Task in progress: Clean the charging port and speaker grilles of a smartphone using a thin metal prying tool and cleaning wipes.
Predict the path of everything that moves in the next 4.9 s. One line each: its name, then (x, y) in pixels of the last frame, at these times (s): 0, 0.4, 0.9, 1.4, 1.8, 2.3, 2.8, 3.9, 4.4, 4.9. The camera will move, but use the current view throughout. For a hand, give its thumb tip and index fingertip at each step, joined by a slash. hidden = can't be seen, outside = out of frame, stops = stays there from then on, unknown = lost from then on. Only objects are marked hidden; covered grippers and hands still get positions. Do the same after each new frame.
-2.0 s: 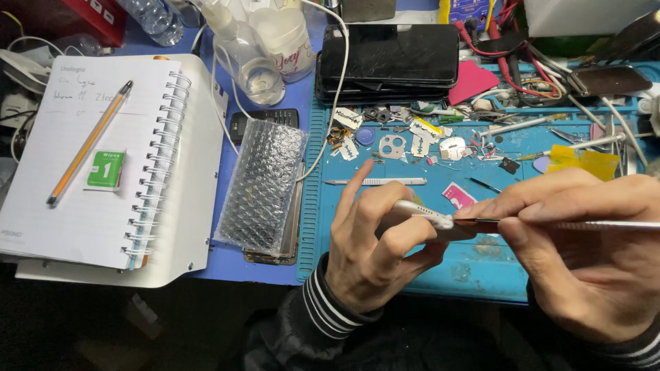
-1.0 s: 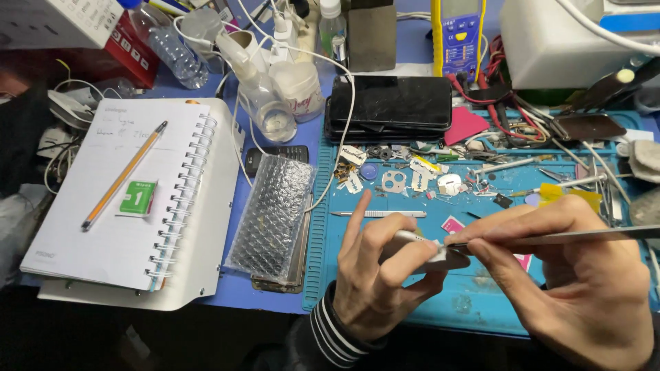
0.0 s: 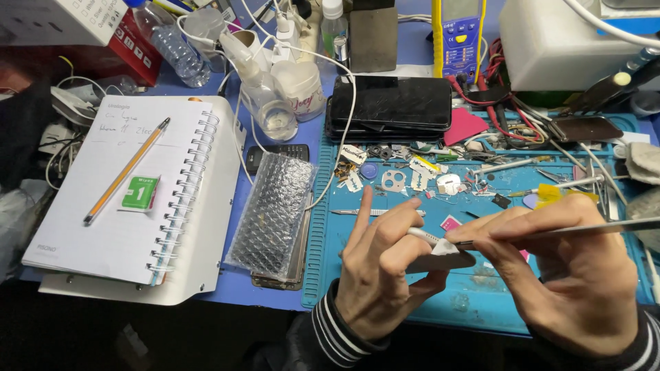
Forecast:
white smartphone: (431, 250) (431, 251) (427, 246) (425, 243) (423, 246) (423, 247) (425, 246) (428, 248) (436, 250) (418, 239)
thin metal prying tool: (567, 233) (565, 236) (560, 231) (553, 229) (542, 238) (541, 239) (546, 242) (563, 233) (568, 237) (574, 229)
small white cleaning wipe: (443, 247) (444, 248) (452, 248) (448, 250) (441, 253) (440, 255) (442, 258) (444, 251) (461, 255) (471, 246)
left hand: (454, 263)/(423, 241) (451, 261)/(430, 233) (452, 260)/(446, 245) (449, 256)/(438, 244) (448, 256)/(429, 247) (448, 256)/(428, 247) (453, 264)/(424, 248) (457, 267)/(422, 248) (458, 253)/(427, 244) (454, 240)/(443, 239)
right hand: (478, 253)/(509, 225) (469, 257)/(499, 227) (472, 254)/(499, 218) (492, 244)/(526, 210) (492, 243)/(517, 217) (481, 245)/(470, 245) (472, 253)/(459, 250) (472, 256)/(505, 224) (488, 252)/(504, 228) (495, 253)/(495, 232)

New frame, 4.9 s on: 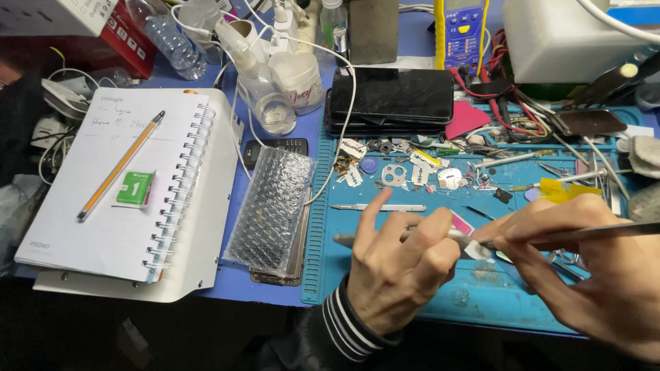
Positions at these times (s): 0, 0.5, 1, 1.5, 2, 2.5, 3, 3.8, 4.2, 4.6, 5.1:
white smartphone: (423, 241) (418, 241) (419, 230) (429, 237) (431, 246) (422, 236) (410, 243) (408, 239) (403, 238) (398, 237) (397, 241)
thin metal prying tool: (583, 234) (575, 222) (573, 292) (549, 228) (538, 207) (529, 240) (509, 226) (559, 235) (536, 235) (527, 235) (529, 238)
small white cleaning wipe: (476, 249) (469, 250) (443, 230) (471, 221) (476, 209) (455, 257) (445, 242) (422, 244) stops
left hand: (459, 243)/(448, 241) (444, 231)/(440, 234) (435, 232)/(416, 226) (444, 250)/(425, 227) (454, 248)/(410, 240) (452, 242)/(408, 237) (447, 247)/(443, 245) (432, 245)/(414, 231) (432, 245)/(408, 231) (433, 247)/(411, 232) (432, 245)/(390, 225)
right hand: (501, 257)/(502, 236) (499, 252)/(499, 241) (521, 247)/(508, 228) (476, 228)/(477, 221) (487, 210)/(489, 207) (464, 261)/(466, 257) (450, 251)/(453, 239) (534, 245)/(583, 189) (496, 239)/(526, 217) (476, 242)/(505, 217) (464, 243)/(478, 229)

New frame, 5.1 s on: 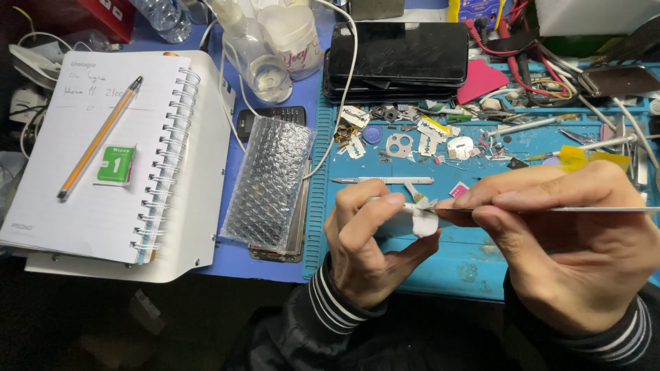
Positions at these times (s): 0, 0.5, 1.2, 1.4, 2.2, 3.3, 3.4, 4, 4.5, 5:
white smartphone: (398, 215) (394, 211) (396, 218) (397, 219) (415, 223) (432, 225) (436, 224) stops
thin metal prying tool: (552, 209) (566, 205) (576, 209) (572, 209) (555, 209) (574, 208) (577, 206) (597, 214) (596, 205) (586, 205)
small white cleaning wipe: (424, 217) (431, 221) (436, 230) (433, 232) (442, 224) (466, 224) (472, 222) (471, 215) stops
left hand: (437, 218)/(389, 200) (440, 220)/(417, 206) (444, 227)/(421, 218) (444, 231)/(424, 219) (447, 228)/(405, 208) (446, 221)/(432, 196) (445, 219)/(435, 195) (448, 217)/(440, 180) (455, 218)/(435, 181) (454, 219)/(431, 179)
right hand: (474, 217)/(491, 201) (481, 224)/(527, 193) (471, 235)/(503, 208) (476, 236)/(509, 205) (482, 231)/(510, 193) (499, 229)/(506, 209) (505, 224)/(522, 195) (494, 232)/(519, 202) (499, 225)/(546, 190) (486, 220)/(540, 191)

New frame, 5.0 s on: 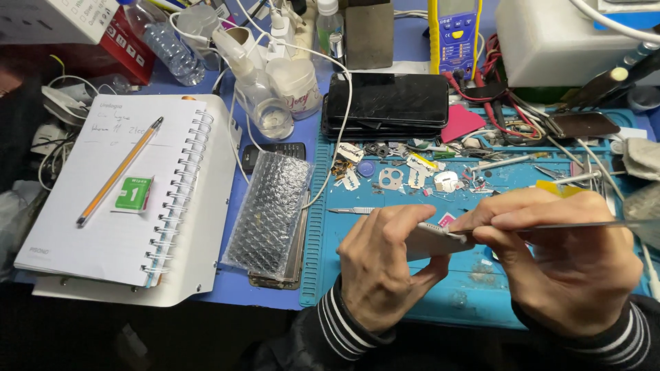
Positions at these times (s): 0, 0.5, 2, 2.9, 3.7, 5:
thin metal prying tool: (552, 227) (547, 235) (547, 216) (542, 213) (545, 219) (536, 226)
small white cleaning wipe: (458, 236) (453, 236) (454, 245) (451, 244) (449, 248) (450, 239)
left hand: (444, 241)/(423, 204) (447, 244)/(419, 207) (445, 253)/(418, 214) (446, 255)/(412, 214) (447, 257)/(413, 216) (438, 243)/(413, 210)
right hand: (472, 241)/(513, 215) (471, 246)/(517, 218) (479, 241)/(510, 207) (490, 233)/(517, 204) (493, 235)/(524, 206) (483, 237)/(498, 214)

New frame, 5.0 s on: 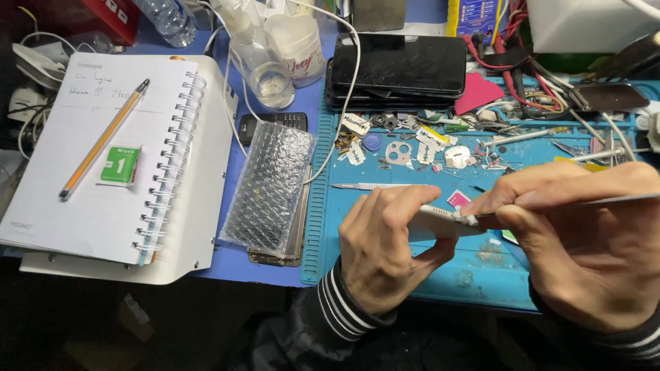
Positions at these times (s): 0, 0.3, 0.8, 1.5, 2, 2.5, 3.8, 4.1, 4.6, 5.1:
white smartphone: (433, 222) (432, 222) (431, 224) (426, 223) (434, 224) (444, 230) (420, 221) (423, 218) (423, 216) (402, 223)
thin metal prying tool: (569, 206) (565, 207) (571, 216) (565, 214) (587, 199) (597, 217) (623, 211) (533, 256) (594, 192) (577, 194)
small white cleaning wipe: (467, 218) (465, 217) (463, 221) (457, 219) (465, 218) (487, 228) (461, 222) (467, 220) (503, 190) (498, 196)
left hand: (451, 223)/(428, 187) (455, 220)/(425, 186) (455, 225)/(425, 190) (452, 228)/(420, 188) (458, 231)/(429, 189) (453, 219)/(450, 193) (456, 210)/(428, 183) (454, 203)/(436, 175) (447, 201)/(431, 174) (432, 208)/(394, 184)
right hand: (504, 217)/(526, 191) (498, 219)/(513, 198) (502, 218)/(550, 194) (498, 214)/(500, 216) (505, 216)/(551, 191) (506, 233)/(496, 236) (585, 217)/(568, 194) (462, 239)/(480, 200) (525, 192)/(511, 197) (513, 192)/(514, 208)

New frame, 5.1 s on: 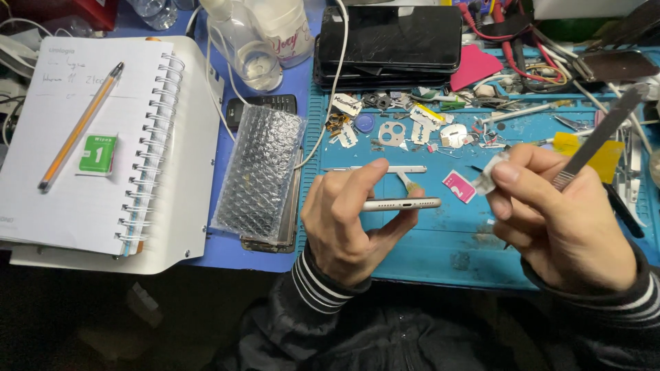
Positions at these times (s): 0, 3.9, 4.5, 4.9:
white smartphone: (388, 205) (432, 220) (362, 251) (359, 249)
thin metal prying tool: (572, 168) hidden (536, 185) (513, 205)
left hand: (420, 188)/(376, 165) (447, 195)/(451, 162) (445, 289)/(409, 208) (430, 291)/(400, 220)

